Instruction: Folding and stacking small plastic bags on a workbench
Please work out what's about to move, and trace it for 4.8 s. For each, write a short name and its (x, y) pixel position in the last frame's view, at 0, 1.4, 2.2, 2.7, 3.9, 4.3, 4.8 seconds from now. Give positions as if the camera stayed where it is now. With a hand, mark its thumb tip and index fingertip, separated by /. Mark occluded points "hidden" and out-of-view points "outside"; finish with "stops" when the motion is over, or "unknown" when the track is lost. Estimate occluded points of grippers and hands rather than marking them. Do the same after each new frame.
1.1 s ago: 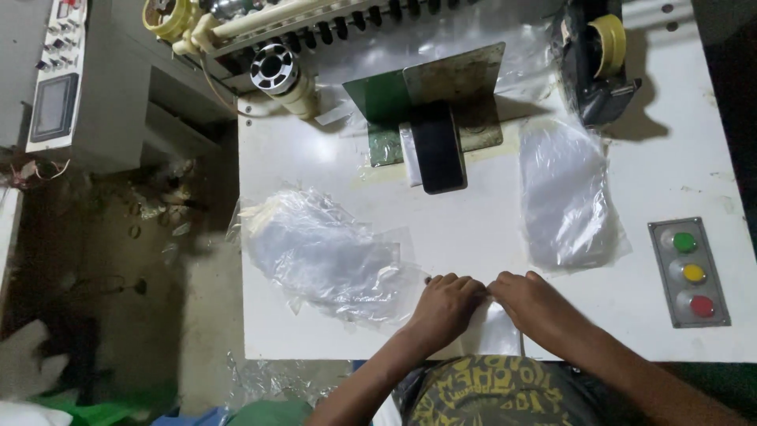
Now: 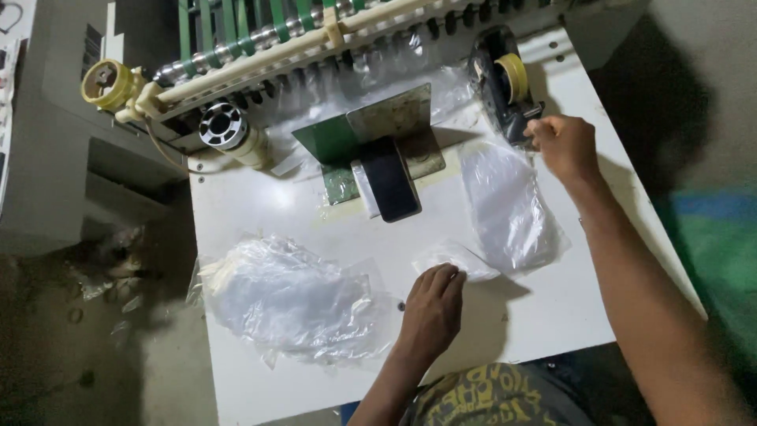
folded packet of plastic bags: (455, 264) (502, 280) stops
neat stack of translucent plastic bags: (507, 207) (511, 200) (486, 345) (478, 372) (493, 262) (432, 335) (478, 282)
single clear plastic wrapper bag: hidden hidden hidden (371, 317) (362, 311) (390, 333) (417, 267)
left hand: (457, 291)/(464, 275) (485, 204)/(456, 202) (460, 372)/(457, 398) (458, 380)/(451, 348) (343, 305)/(343, 305) (415, 349)/(415, 329) (431, 311)/(429, 295)
right hand: (536, 128)/(529, 136) (508, 189)/(518, 178) (514, 357)/(508, 351) (505, 356)/(473, 357) (489, 275)/(492, 265) (438, 342)/(428, 325) (480, 301)/(453, 275)

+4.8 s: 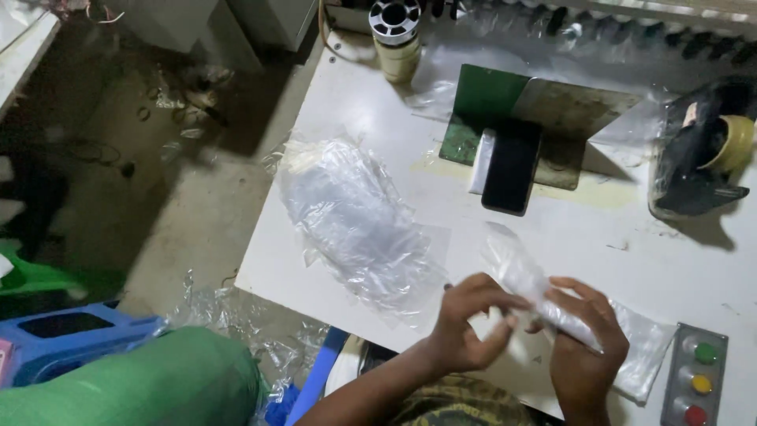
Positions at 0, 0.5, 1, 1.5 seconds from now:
neat stack of translucent plastic bags: (565, 316) (525, 293) (525, 298) (534, 298)
single clear plastic wrapper bag: (516, 266) (505, 273) (521, 296) (530, 294)
left hand: (518, 317)/(524, 301) (546, 346)/(559, 336) (524, 320)/(519, 270) (510, 311)/(517, 271)
right hand: (553, 334)/(546, 296) (539, 313)/(529, 303) (554, 290)/(547, 282) (495, 333)/(511, 289)

